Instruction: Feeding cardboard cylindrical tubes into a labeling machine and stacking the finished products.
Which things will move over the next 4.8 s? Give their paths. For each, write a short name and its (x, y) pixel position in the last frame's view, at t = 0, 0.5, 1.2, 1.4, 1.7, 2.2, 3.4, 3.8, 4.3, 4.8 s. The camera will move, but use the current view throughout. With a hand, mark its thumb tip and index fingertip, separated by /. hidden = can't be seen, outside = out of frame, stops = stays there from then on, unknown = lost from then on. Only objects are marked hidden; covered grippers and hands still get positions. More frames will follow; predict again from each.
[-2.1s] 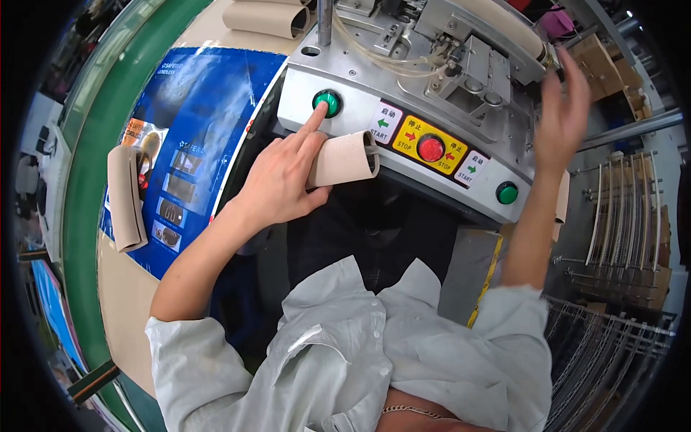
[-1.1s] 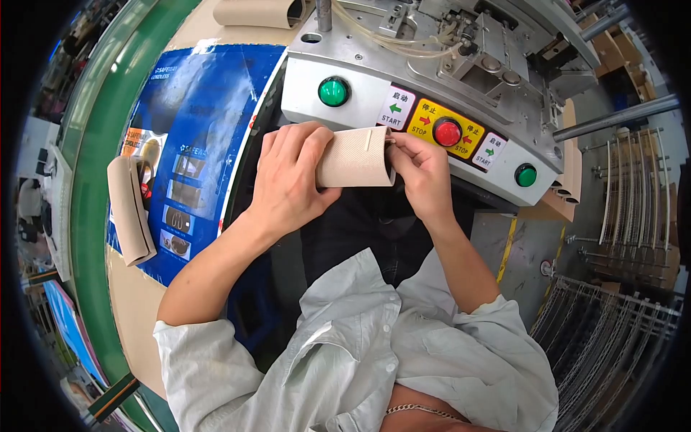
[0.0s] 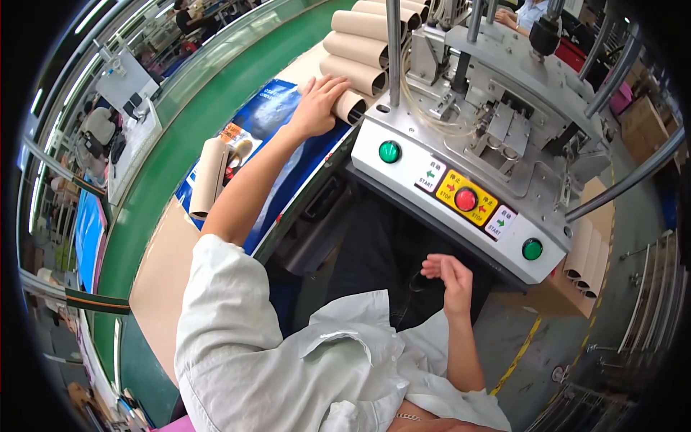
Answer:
beige cardboard tube: (339, 102) (334, 87) stops
beige cardboard tube: (208, 177) (208, 177) (377, 223) (405, 232) (401, 222) (472, 249) (510, 72) (508, 72) (517, 78) (512, 71)
beige cardboard tube: (534, 93) (534, 93) (534, 93) (534, 93) (534, 93) (534, 93) (388, 261) (392, 262) (394, 264) (397, 259)
left hand: (326, 110)/(346, 84) (306, 94)/(315, 65) (357, 213)/(384, 220) (383, 223)/(376, 175) (391, 255)/(391, 216) (510, 135)/(510, 110) (371, 269)/(394, 249) (373, 271)/(395, 251) (374, 272)/(397, 251) (378, 267)/(404, 245)
right hand: (444, 260)/(429, 258) (452, 276)/(439, 274) (412, 246)/(387, 231) (398, 261)/(396, 232) (392, 259)/(411, 223) (444, 278)/(455, 238) (535, 92)/(526, 61) (537, 96)/(528, 66) (537, 98)/(522, 67) (524, 86)/(517, 66)

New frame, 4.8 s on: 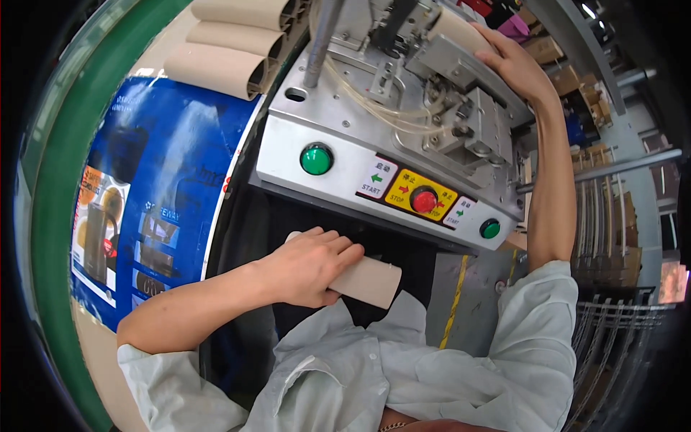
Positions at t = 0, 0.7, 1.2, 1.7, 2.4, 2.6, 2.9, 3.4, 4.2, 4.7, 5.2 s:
beige cardboard tube: (466, 37) (534, 94) stops
beige cardboard tube: (350, 273) (332, 211) (338, 223) (341, 228) (276, 177) (272, 173) (274, 164) (202, 102) (190, 101) stops
left hand: (331, 288)/(352, 256) (313, 232)/(322, 191) (312, 231)/(329, 199) (326, 248)/(331, 204) (246, 149)/(300, 137) (239, 148)/(294, 136) (262, 162)/(295, 139) (193, 120)/(213, 73) unknown
right hand: (474, 52)/(463, 27) (497, 213)/(516, 197) (376, 216)/(371, 196) (383, 209)/(380, 195) (349, 235)/(324, 250) (300, 239)/(277, 250) (313, 221)/(306, 229) (351, 265)/(344, 267) (356, 244)/(352, 246) (299, 274)/(291, 259) (367, 260)/(352, 211)

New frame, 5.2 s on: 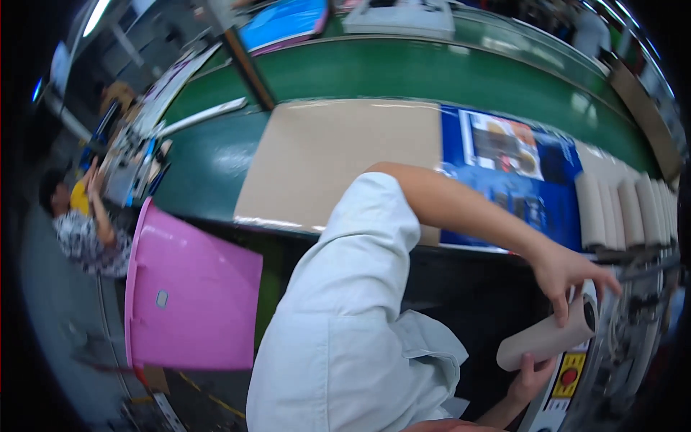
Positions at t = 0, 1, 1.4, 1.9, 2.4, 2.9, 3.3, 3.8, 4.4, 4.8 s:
beige cardboard tube: hidden hidden hidden (502, 352) (501, 349) (502, 351) (500, 354) (542, 346) (566, 317) (563, 317)
beige cardboard tube: (546, 336) (541, 409) outside hidden (647, 342) (646, 345) (648, 343) (647, 347) hidden hidden
left hand: (564, 322)/(603, 299) (631, 362)/(640, 348) unknown
right hand: (527, 359)/(548, 338) (508, 407)/(535, 386) outside/(521, 418) unknown

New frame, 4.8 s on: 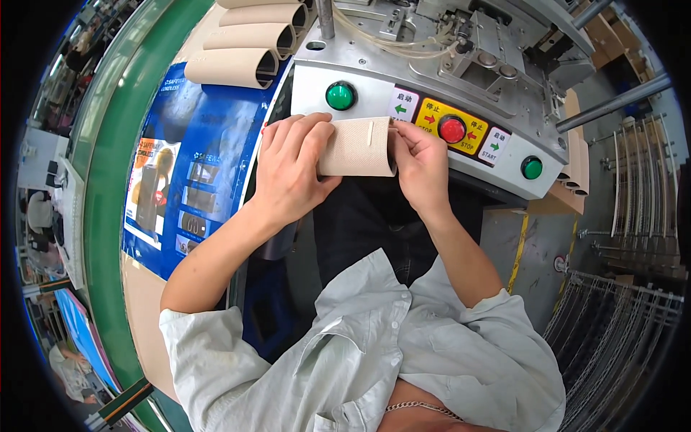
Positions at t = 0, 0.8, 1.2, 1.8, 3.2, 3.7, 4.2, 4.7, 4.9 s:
beige cardboard tube: (345, 147) (357, 158) (398, 121) (393, 103) (197, 90) (206, 78) (176, 73) (256, 2) (254, 5)
left hand: (331, 162)/(334, 127) (348, 185)/(351, 139) (380, 154)/(371, 125) (391, 137)/(382, 98) (171, 78)/(212, 64) (196, 74)/(216, 71) (167, 72)/(179, 59) (249, 14)/outside (248, 5)/outside
right hand: (385, 138)/(379, 127) (399, 140)/(397, 133) (449, 100)/(440, 92) (429, 80)/(427, 74) (272, 108)/(265, 125) (289, 68)/(280, 71) (297, 82)/(281, 80) (373, 198)/(366, 199) (383, 176)/(375, 178)

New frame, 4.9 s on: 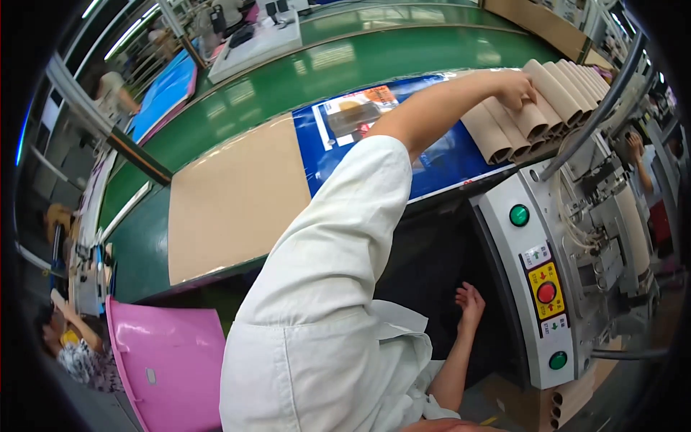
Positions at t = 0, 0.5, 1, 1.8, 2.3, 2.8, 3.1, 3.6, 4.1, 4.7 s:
beige cardboard tube: (633, 229) (633, 229) (635, 221) (488, 263) (487, 263) (489, 260) (489, 259) (491, 263) (497, 259) (492, 189)
left hand: (517, 103)/(535, 105) (582, 137)/(602, 144) (624, 214)/(646, 212) (466, 262)/(499, 246) (467, 262)/(499, 244) (467, 260)/(499, 242) (466, 258)/(499, 240) (465, 268)/(495, 245) (472, 269)/(500, 233) (487, 167)/(504, 187)
right hand: (470, 286)/(463, 283) (442, 282)/(443, 280) (446, 283)/(449, 278) (515, 289)/(513, 277) (510, 285)/(510, 279) (510, 279)/(510, 273) (508, 279)/(510, 268) (517, 278)/(522, 268) (528, 279)/(524, 270) (464, 234)/(454, 235)

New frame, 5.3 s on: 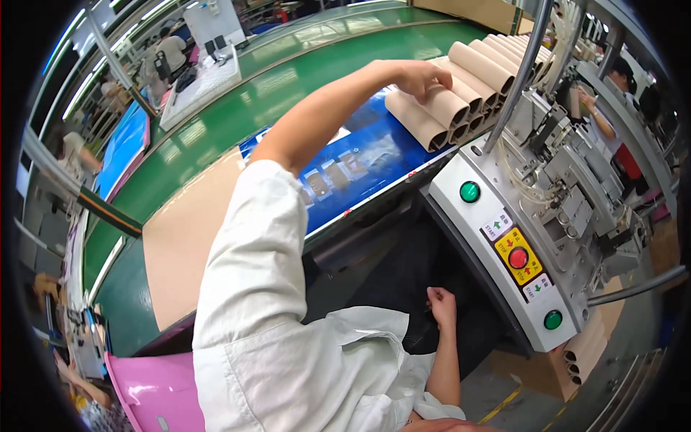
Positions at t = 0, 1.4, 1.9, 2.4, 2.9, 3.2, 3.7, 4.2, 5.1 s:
beige cardboard tube: (437, 99) (414, 100) stops
left hand: (419, 102)/(446, 90) (332, 181)/(319, 149) (328, 179)/(315, 147) (334, 185)/(323, 152) (333, 197)/(325, 164) (332, 197)/(324, 165) (339, 196)/(329, 164) (369, 186)/(359, 153) (345, 195)/(334, 165)
right hand: (433, 287)/(430, 286) (445, 260)/(442, 258) (438, 263)/(432, 260) (428, 267)/(424, 266) (431, 282)/(428, 282) (424, 284)/(421, 282) (428, 287)/(427, 283) (458, 287)/(456, 281) (391, 284)/(387, 281)

